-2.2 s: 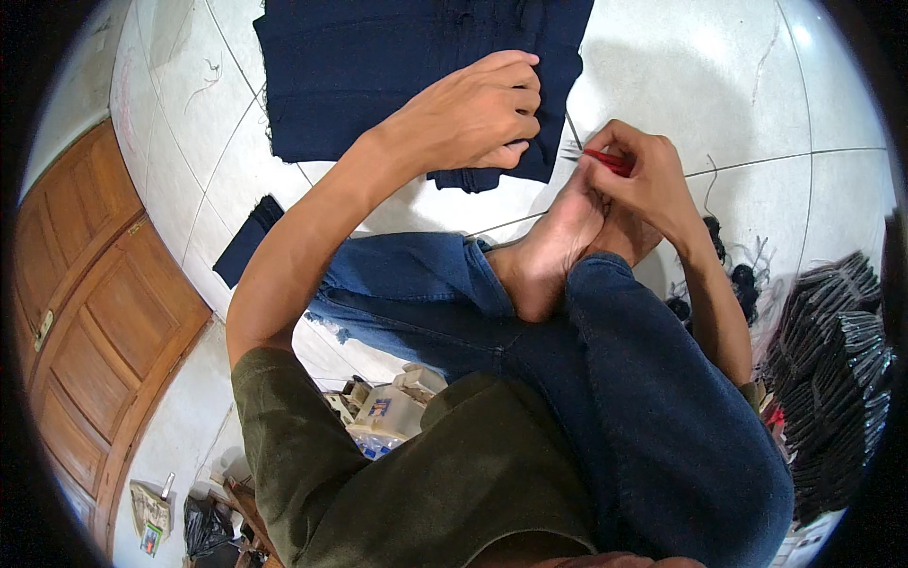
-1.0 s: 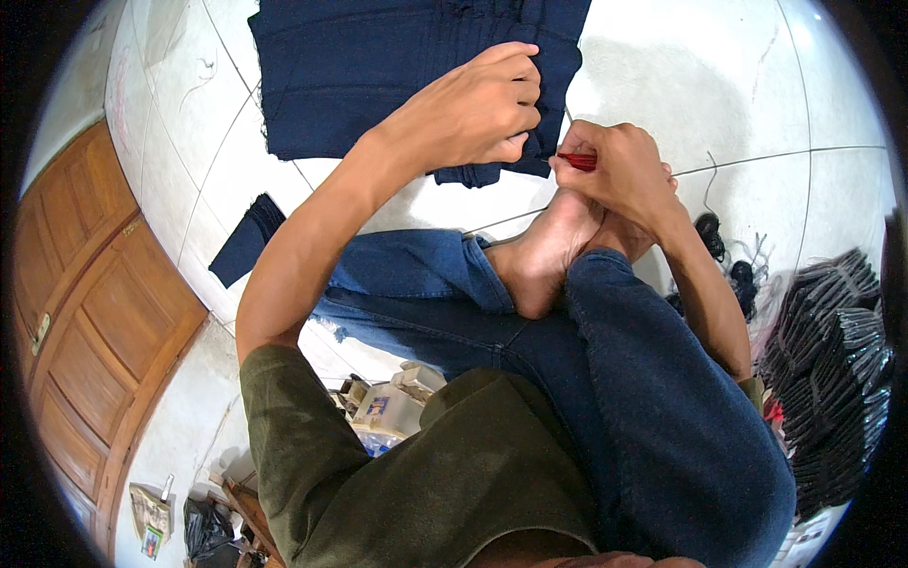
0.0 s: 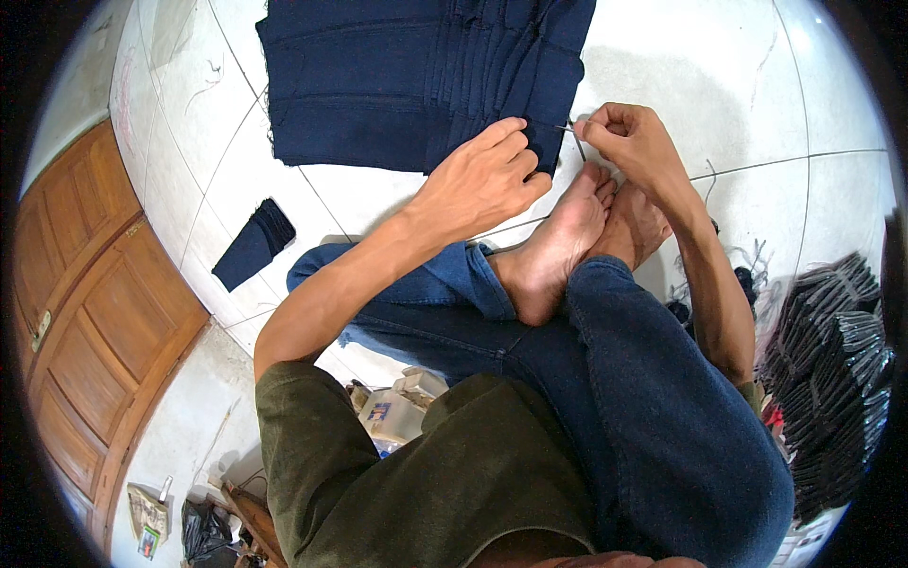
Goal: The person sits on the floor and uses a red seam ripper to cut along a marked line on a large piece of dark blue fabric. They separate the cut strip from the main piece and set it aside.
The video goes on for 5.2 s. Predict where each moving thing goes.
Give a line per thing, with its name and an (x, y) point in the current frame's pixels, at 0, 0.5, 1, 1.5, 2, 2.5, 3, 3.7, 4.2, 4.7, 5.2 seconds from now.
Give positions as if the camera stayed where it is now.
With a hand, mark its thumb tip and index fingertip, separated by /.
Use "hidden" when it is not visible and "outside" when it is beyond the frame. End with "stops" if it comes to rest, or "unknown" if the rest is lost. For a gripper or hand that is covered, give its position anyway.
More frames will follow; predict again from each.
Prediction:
large dark blue fabric stack: (414, 67) (415, 66) (420, 65) (428, 55) (421, 55) (421, 54) (422, 54) (431, 25) stops
red thread snips: (579, 132) (575, 132) (644, 87) (620, 68) (599, 59) (596, 55) (593, 52) (629, 42) (612, 20) stops
left hand: (519, 197)/(529, 183) (520, 196)/(527, 181) (584, 130)/(568, 106) (561, 79)/(556, 64) (563, 84)/(557, 74) (565, 86)/(559, 76) (564, 86)/(559, 76) (553, 28)/(563, 16) stops
right hand: (578, 128)/(591, 140) (576, 126)/(587, 141) (649, 77)/(639, 96) (625, 59)/(621, 78) (603, 53)/(614, 64) (597, 49)/(606, 66) (595, 47)/(609, 63) (630, 22)/(616, 44) (612, 5)/(600, 31) stops

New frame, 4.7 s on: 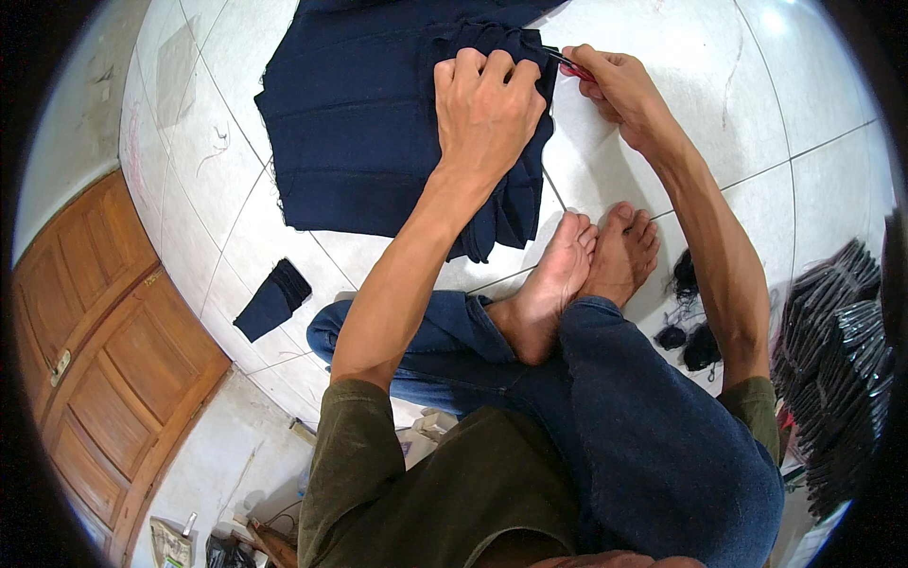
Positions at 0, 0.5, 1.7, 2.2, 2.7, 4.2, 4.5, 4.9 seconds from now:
large dark blue fabric stack: (404, 102) (405, 102) (394, 107) (391, 110) (394, 112) (383, 112) stops
red thread snips: (572, 65) (574, 69) (595, 101) (565, 116) (564, 112) (594, 164) (583, 184) (573, 191)
left hand: (528, 87)/(532, 76) (527, 87)/(531, 76) (542, 75)/(547, 56) (548, 75)/(540, 66) (550, 75)/(542, 66) (522, 109)/(542, 89) (529, 147)/(527, 115) (533, 148)/(528, 120)
right hand: (565, 49)/(571, 75) (566, 51)/(568, 77) (595, 96)/(598, 116) (563, 116)/(578, 119) (561, 113)/(578, 118) (595, 160)/(604, 168) (580, 179)/(588, 180) (557, 191)/(570, 186)

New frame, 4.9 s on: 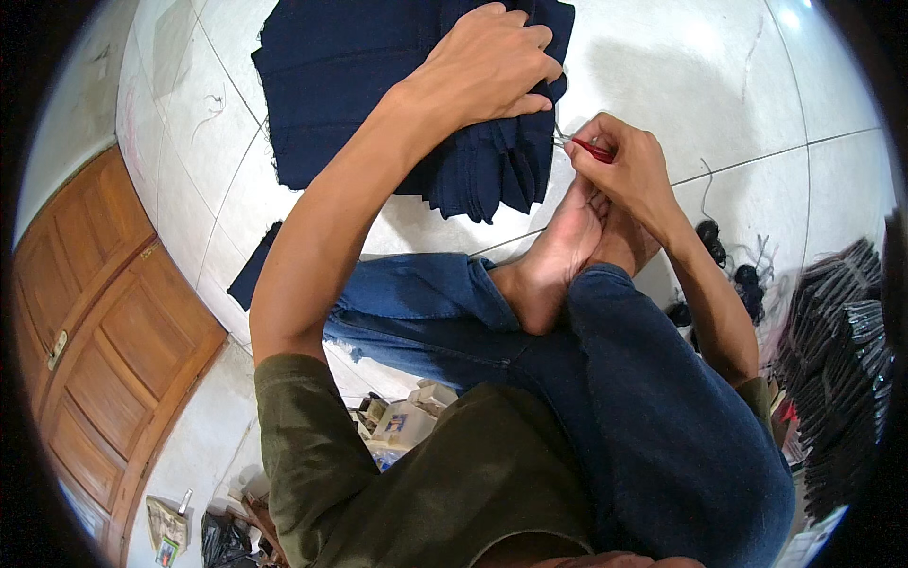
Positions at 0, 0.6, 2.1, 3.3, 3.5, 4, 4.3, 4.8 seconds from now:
large dark blue fabric stack: (380, 65) (385, 65) outside outside (451, 2) outside (552, 54) outside
red thread snips: (587, 148) (587, 147) (722, 195) stops
left hand: (544, 103)/(540, 74) (545, 101)/(543, 73) (411, 64)/(367, 152) unknown
right hand: (568, 150)/(582, 147) (570, 142)/(581, 145) outside (459, 134)/(451, 87) outside outside unknown

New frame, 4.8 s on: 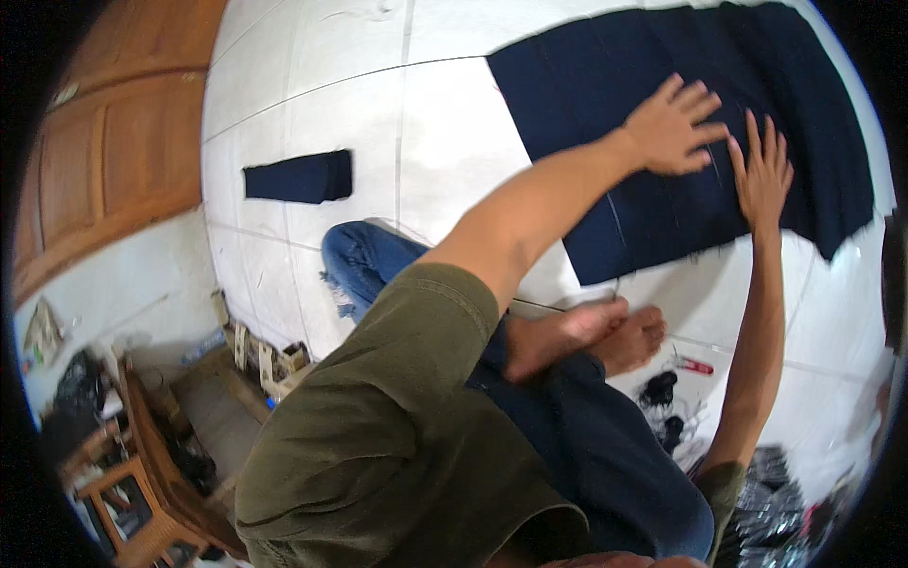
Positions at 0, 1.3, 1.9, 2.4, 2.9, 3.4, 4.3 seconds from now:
large dark blue fabric stack: (681, 142) (673, 162) (662, 155) (651, 161) (650, 161) (651, 164) (650, 173)
red thread snips: (692, 365) (692, 365) (705, 326) (682, 291) (679, 288) (717, 321) (715, 336)
left hand: (704, 161)/(721, 129) (660, 276)/(691, 251) (667, 277)/(690, 251) (667, 284)/(698, 254) (666, 284)/(701, 257) (668, 262)/(697, 266) (680, 263)/(680, 251)
right hand: (727, 142)/(743, 114) (715, 356)/(733, 334) (705, 322)/(706, 318) (682, 290)/(683, 288) (680, 285)/(679, 285) (713, 314)/(724, 312) (653, 287)/(657, 292)

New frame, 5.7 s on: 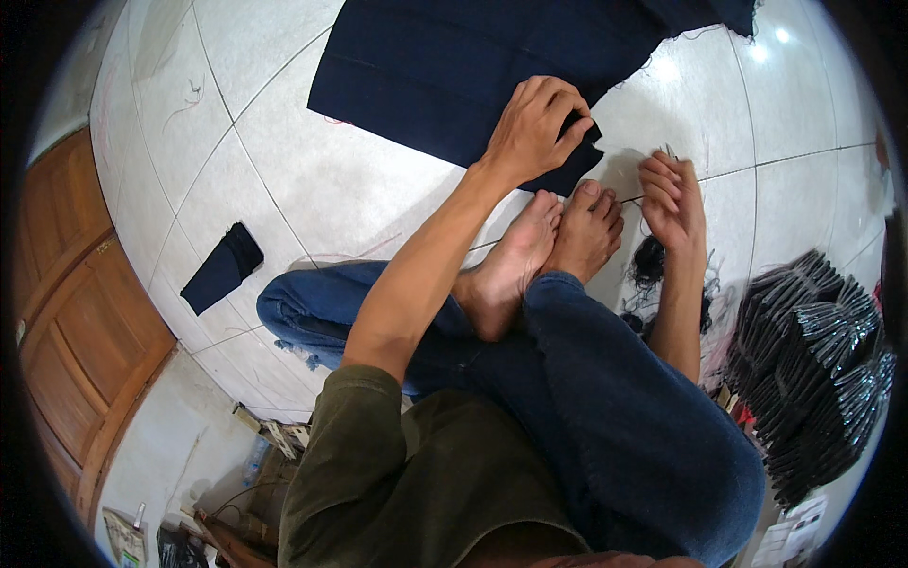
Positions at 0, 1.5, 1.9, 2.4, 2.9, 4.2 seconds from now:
large dark blue fabric stack: (497, 50) (513, 50) (520, 53) (513, 49) (515, 50) (525, 52)
red thread snips: (674, 165) (673, 131) (636, 132) (675, 158) (674, 148) (653, 174)
left hand: (585, 130)/(582, 108) (603, 155)/(603, 131) (584, 128)/(594, 101) (618, 118)/(628, 112) (637, 127)/(628, 129) (579, 139)/(586, 123)
right hand: (661, 159)/(660, 169) (648, 113)/(638, 123) (619, 122)/(630, 125) (660, 133)/(647, 120) (648, 134)/(654, 130) (684, 160)/(667, 167)

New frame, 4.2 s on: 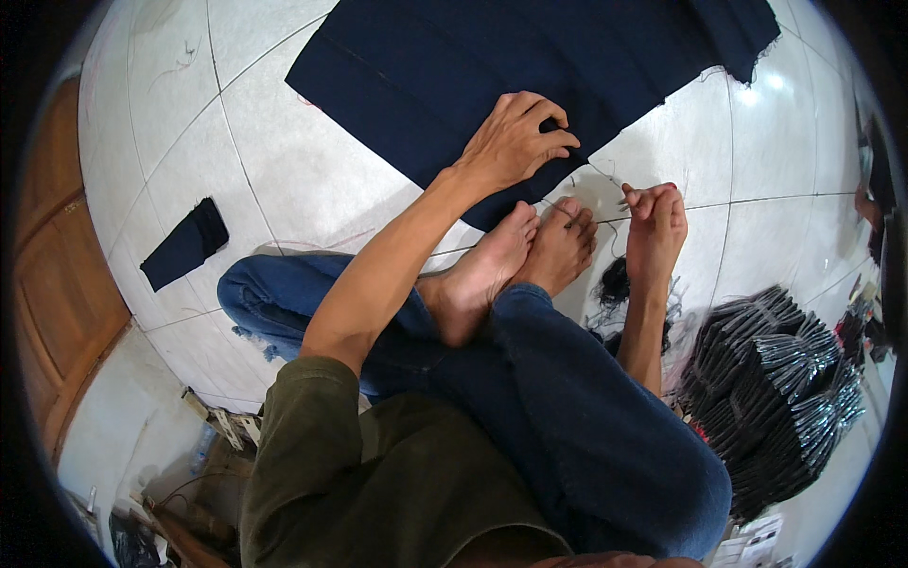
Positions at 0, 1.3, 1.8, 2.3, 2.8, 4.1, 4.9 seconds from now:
large dark blue fabric stack: (525, 64) (500, 68) stops
red thread snips: (631, 199) (637, 160) (601, 170) (598, 165) (597, 165) (608, 171) (598, 165)
left hand: (563, 156)/(573, 142) (599, 150)/(597, 115) (585, 175)/(605, 122) (585, 174)/(608, 123) (587, 173)/(609, 122) (590, 172)/(610, 121) (582, 171)/(610, 123)
right hand: (663, 190)/(646, 194) (643, 166)/(638, 167) (610, 173)/(604, 176) (603, 164)/(599, 172) (604, 165)/(598, 174) (617, 173)/(610, 182) (608, 165)/(605, 172)

